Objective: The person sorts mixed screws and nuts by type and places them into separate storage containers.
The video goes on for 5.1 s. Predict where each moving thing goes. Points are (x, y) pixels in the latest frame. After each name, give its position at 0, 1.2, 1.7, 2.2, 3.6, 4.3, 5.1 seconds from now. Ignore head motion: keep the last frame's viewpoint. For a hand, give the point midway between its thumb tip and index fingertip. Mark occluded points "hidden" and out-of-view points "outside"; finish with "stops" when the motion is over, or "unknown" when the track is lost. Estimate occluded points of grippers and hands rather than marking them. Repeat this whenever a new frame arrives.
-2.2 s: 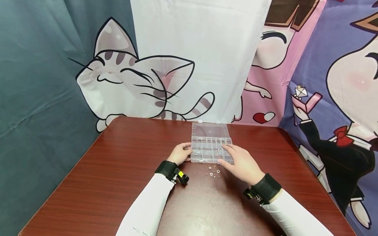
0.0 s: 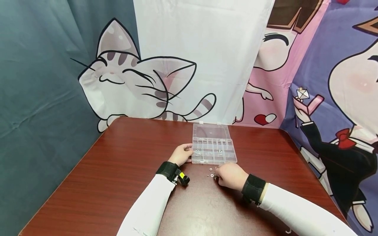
small silver screw: (217, 176) (222, 152) (223, 153) hidden hidden hidden hidden
right hand: (215, 178) (219, 154) (219, 155) (219, 155) (214, 159) (212, 178) (214, 177)

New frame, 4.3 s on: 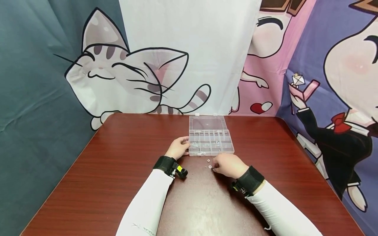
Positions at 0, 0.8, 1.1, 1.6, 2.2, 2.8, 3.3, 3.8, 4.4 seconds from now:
small silver screw: (213, 170) (213, 169) (213, 167) (220, 138) (218, 145) hidden hidden hidden hidden
right hand: (209, 170) (211, 169) (212, 167) (217, 142) (215, 147) (212, 146) (208, 141) (207, 150) (207, 169)

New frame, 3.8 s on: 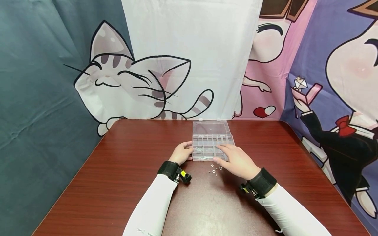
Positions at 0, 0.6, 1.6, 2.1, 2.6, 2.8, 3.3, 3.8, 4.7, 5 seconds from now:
small silver screw: (216, 174) (216, 174) (215, 173) (215, 163) (222, 147) (222, 149) (221, 151) hidden hidden hidden
right hand: (210, 153) (210, 173) (213, 175) (215, 165) (219, 149) (218, 151) (217, 153) (214, 151) (210, 154) (210, 164)

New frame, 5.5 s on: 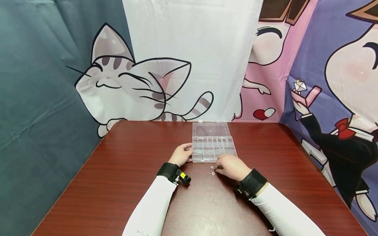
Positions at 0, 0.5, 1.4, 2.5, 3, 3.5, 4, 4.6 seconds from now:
small silver screw: (216, 170) (216, 171) (219, 152) (222, 151) hidden hidden hidden hidden
right hand: (211, 171) (212, 172) (215, 155) (216, 152) (210, 148) (212, 158) (209, 171) (204, 176)

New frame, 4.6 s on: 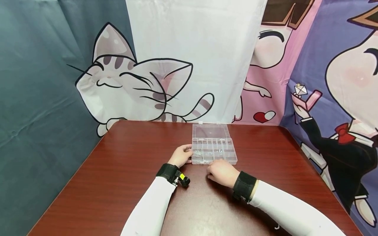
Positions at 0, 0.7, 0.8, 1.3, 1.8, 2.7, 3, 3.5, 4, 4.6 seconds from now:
small silver screw: (208, 175) (207, 165) (208, 161) (220, 155) (220, 156) hidden hidden hidden hidden hidden
right hand: (204, 177) (207, 172) (209, 169) (217, 159) (216, 159) (213, 164) (213, 171) stops

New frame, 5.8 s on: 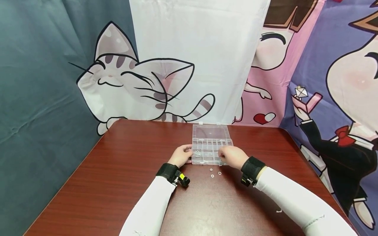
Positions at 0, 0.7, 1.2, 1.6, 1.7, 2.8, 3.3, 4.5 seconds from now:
small silver screw: hidden hidden (221, 168) hidden hidden (220, 167) (219, 166) (223, 155)
right hand: (217, 158) (214, 157) (216, 161) (218, 166) (219, 168) (218, 170) (216, 170) (219, 158)

